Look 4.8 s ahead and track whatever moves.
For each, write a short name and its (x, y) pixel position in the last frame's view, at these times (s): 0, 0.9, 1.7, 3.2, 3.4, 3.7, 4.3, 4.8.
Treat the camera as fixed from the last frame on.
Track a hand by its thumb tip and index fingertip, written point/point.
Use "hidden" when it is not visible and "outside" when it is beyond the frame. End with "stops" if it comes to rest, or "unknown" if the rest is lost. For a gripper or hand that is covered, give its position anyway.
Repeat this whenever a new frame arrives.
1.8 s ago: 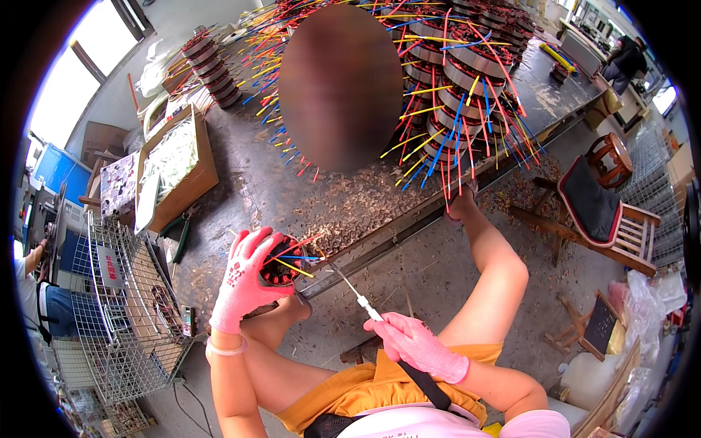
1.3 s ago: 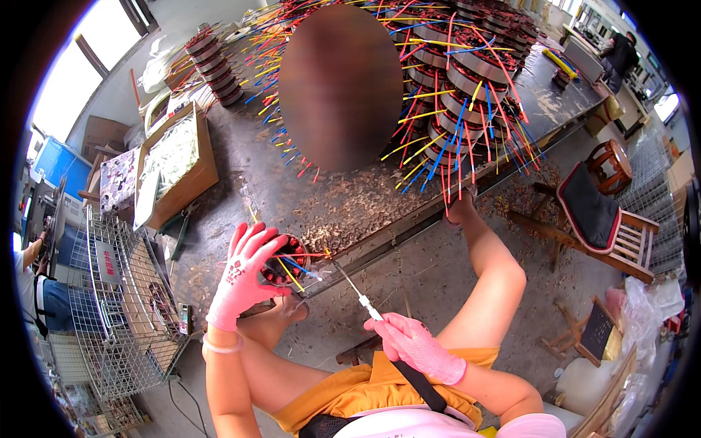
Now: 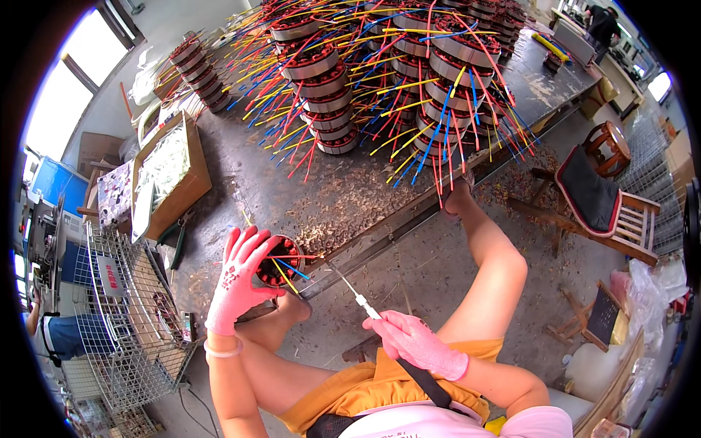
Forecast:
gas torch with thin metal nozzle: (367, 307) (367, 307) (365, 306) (421, 284) (483, 270) (499, 258) (531, 235) (532, 248)
motor stator with red, yellow and blue wires: (276, 261) hidden hidden (261, 234) (265, 191) (240, 182) stops
motor stator with red, yellow and blue wires: (310, 60) (310, 60) (310, 60) (310, 60) (310, 60) (310, 60) (310, 60) (288, 75)
right hand: (377, 324)/(366, 328) (378, 325)/(365, 329) (377, 324)/(366, 328) (435, 310)/(417, 312) (490, 296)/(472, 295) (507, 279)/(487, 280) (536, 257)/(516, 258) (535, 274)/(517, 270)

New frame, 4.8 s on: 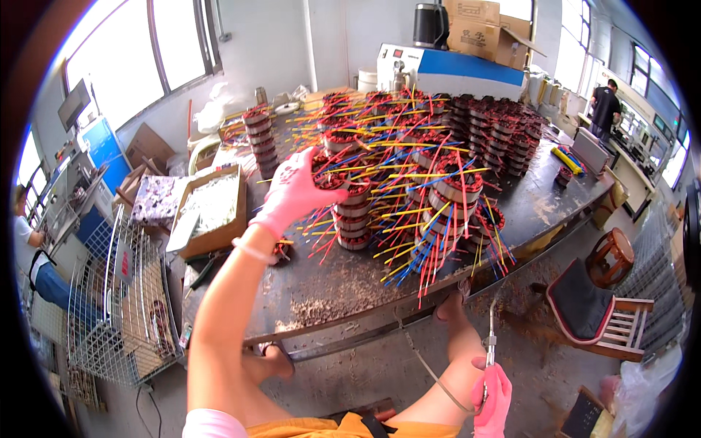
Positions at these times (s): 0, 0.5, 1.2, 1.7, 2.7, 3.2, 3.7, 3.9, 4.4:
gas torch with thin metal nozzle: (491, 347) (352, 372) (350, 372) (337, 375) stops
motor stator with red, yellow and blue wires: (329, 182) (274, 307) stops
left hand: (340, 194)/(313, 147) (287, 329)/(274, 285) (305, 328)/(284, 281) (281, 332)/(275, 285) (278, 332)/(274, 283) unknown
right hand: (490, 368)/(475, 364) (356, 389)/(348, 391) (353, 387)/(346, 390) (343, 390)/(334, 391) stops

